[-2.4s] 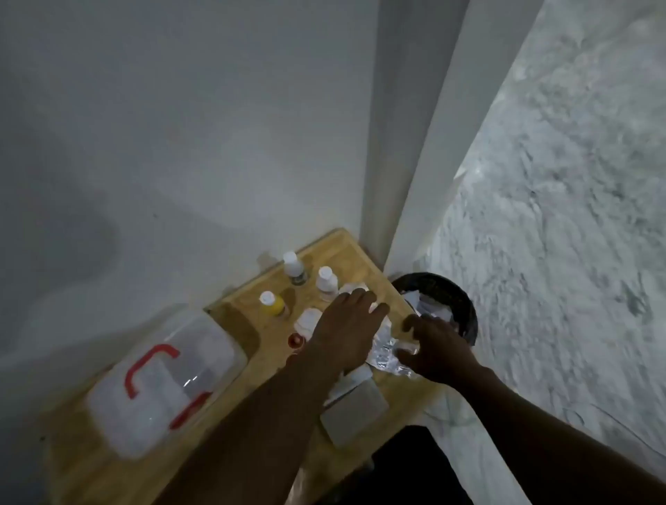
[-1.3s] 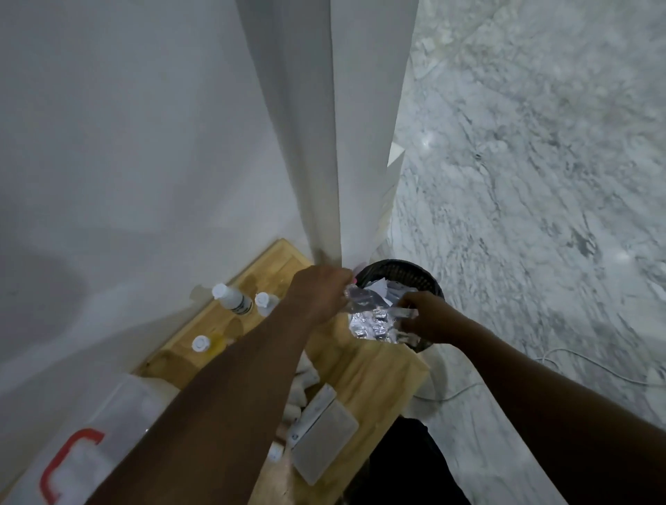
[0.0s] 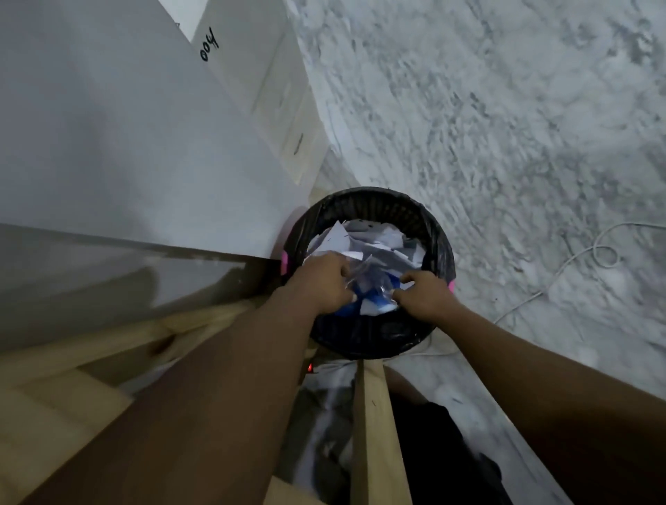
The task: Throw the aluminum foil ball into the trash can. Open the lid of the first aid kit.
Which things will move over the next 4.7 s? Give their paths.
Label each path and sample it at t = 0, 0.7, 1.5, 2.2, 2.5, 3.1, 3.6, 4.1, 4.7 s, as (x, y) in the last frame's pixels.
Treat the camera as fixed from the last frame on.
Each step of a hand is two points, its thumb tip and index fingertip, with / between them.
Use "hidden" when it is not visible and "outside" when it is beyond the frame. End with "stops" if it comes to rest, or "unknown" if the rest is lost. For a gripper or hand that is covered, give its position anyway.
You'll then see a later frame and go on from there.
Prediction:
crumpled aluminum foil: (371, 283) outside hidden hidden hidden hidden hidden hidden hidden
left hand: (352, 298)/(343, 288) (54, 424)/(78, 250) unknown
right hand: (394, 289)/(407, 289) (136, 280)/(179, 239) unknown

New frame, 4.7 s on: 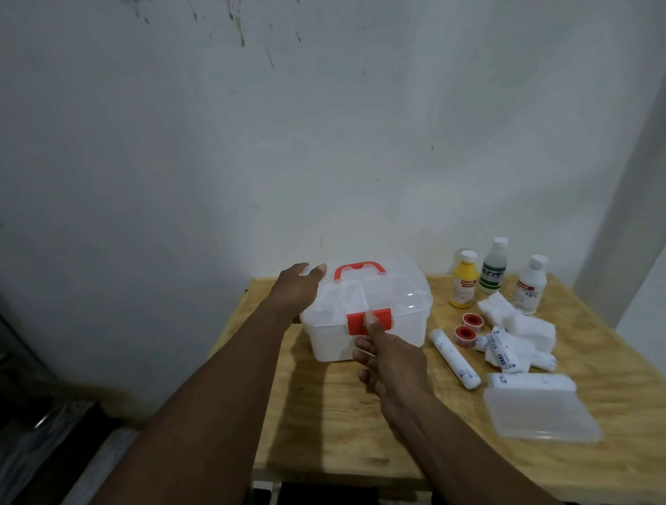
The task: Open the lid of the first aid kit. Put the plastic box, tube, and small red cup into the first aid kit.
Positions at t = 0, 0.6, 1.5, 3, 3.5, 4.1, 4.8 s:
first aid kit with clear lid: (367, 312) (358, 323) (368, 314) (364, 331) (362, 332) (363, 334) (364, 338)
flat translucent plastic box: (541, 414) (541, 414) (541, 414) (541, 414) (541, 414) (541, 414) (554, 433)
left hand: (321, 260)/(307, 262) (308, 234)/(318, 256) (305, 248)/(302, 254) (303, 293)/(304, 300) (301, 293)/(304, 299) (296, 291)/(300, 306) (296, 293)/(301, 309)
right hand: (370, 309)/(366, 328) (367, 236)/(358, 265) (386, 224)/(397, 219) (425, 290)/(420, 286) (424, 299)/(421, 291) (481, 359)/(479, 354) (500, 424)/(493, 383)

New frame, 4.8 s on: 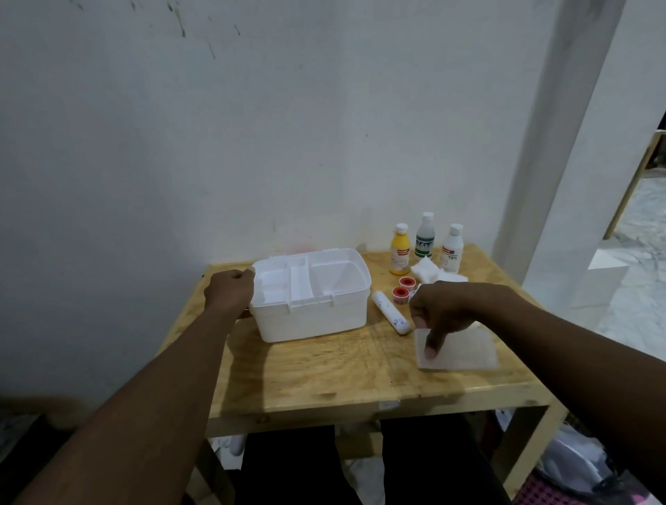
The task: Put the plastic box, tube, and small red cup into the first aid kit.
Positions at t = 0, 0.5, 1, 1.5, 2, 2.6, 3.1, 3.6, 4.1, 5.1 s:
first aid kit with clear lid: (310, 296) (308, 294) (301, 291) (303, 293) (303, 293) (305, 292) (312, 290) (312, 289) (306, 298) (309, 275)
flat translucent plastic box: (457, 349) (343, 234) (326, 284) (328, 290) hidden hidden hidden hidden hidden hidden
short white tube: (415, 302) (415, 302) (415, 302) (415, 302) (415, 302) (415, 302) (415, 302) (405, 297) (294, 277) (299, 287)
left hand: (250, 267)/(255, 280) (249, 268)/(255, 278) (248, 268)/(255, 280) (249, 268)/(256, 278) (250, 268)/(256, 277) (250, 267)/(256, 277) (251, 270)/(258, 282) (251, 268)/(258, 278) (252, 268)/(257, 275) (263, 244)/(261, 246)
right hand: (423, 354)/(419, 325) (332, 212)/(350, 206) (322, 282)/(331, 267) (328, 269)/(336, 277) (314, 236)/(315, 283) (309, 241)/(316, 277) (402, 269)/(406, 276) (401, 297)/(403, 291) (291, 281)/(293, 266) (380, 237)/(373, 238)

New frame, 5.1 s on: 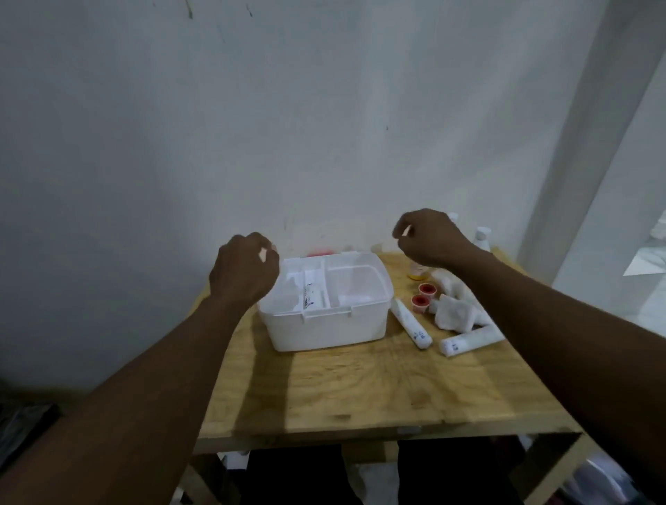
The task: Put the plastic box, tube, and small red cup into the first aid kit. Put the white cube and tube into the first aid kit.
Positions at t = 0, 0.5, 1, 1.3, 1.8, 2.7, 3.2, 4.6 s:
small red cup: (420, 303) (420, 303) (422, 287) (422, 277) (424, 261) (303, 252) (311, 264) (311, 269)
small red cup: (428, 291) (428, 291) (430, 279) (431, 272) (434, 261) (309, 278) stops
left hand: (273, 248)/(271, 249) (422, 295)/(414, 284) (427, 301)/(427, 287) (429, 302)/(426, 286) (424, 261)/(416, 249) (312, 255)/(303, 251) (310, 268)/(314, 260) (432, 273)/(464, 253)
right hand: (400, 242)/(393, 243) (428, 293)/(423, 286) (432, 290)/(429, 283) (438, 282)/(429, 277) (427, 261)/(431, 260) (308, 272)/(306, 272) (326, 278)/(307, 277) (481, 302)/(475, 279)

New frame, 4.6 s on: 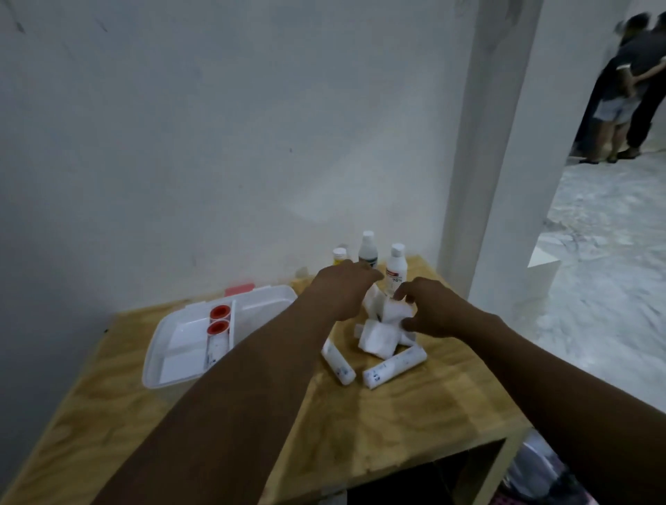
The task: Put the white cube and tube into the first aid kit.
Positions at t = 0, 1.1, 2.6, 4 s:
white gauze cube: (373, 301) (376, 282) (163, 302) (185, 323)
white gauze cube: (398, 310) (415, 289) (175, 360) (184, 359)
left hand: (352, 297)/(382, 272) (372, 283)/(368, 273) (161, 301)/(163, 294) (172, 320)/(172, 323)
right hand: (402, 322)/(395, 298) (416, 285)/(417, 284) (175, 354)/(180, 345) (182, 352)/(187, 343)

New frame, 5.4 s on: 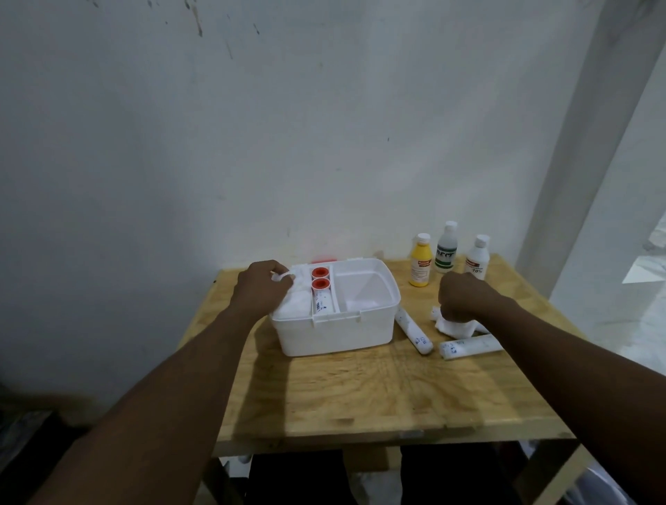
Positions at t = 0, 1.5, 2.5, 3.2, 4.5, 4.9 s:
white gauze cube: (455, 324) (288, 297) (292, 295) (292, 295) hidden hidden
long white tube: (413, 330) (413, 330) (413, 330) (436, 338) (351, 289) (351, 301)
long white tube: (469, 311) (469, 311) (469, 311) (471, 298) (374, 286) (367, 297)
left hand: (290, 272)/(285, 270) (281, 275)/(281, 272) (419, 290)/(425, 282) (427, 328)/(427, 324) (358, 304)/(354, 286) (349, 304)/(355, 295)
right hand: (444, 309)/(449, 303) (293, 292)/(290, 290) (465, 278)/(462, 274) (472, 310)/(469, 300) (371, 294)/(365, 276) (367, 295)/(359, 289)

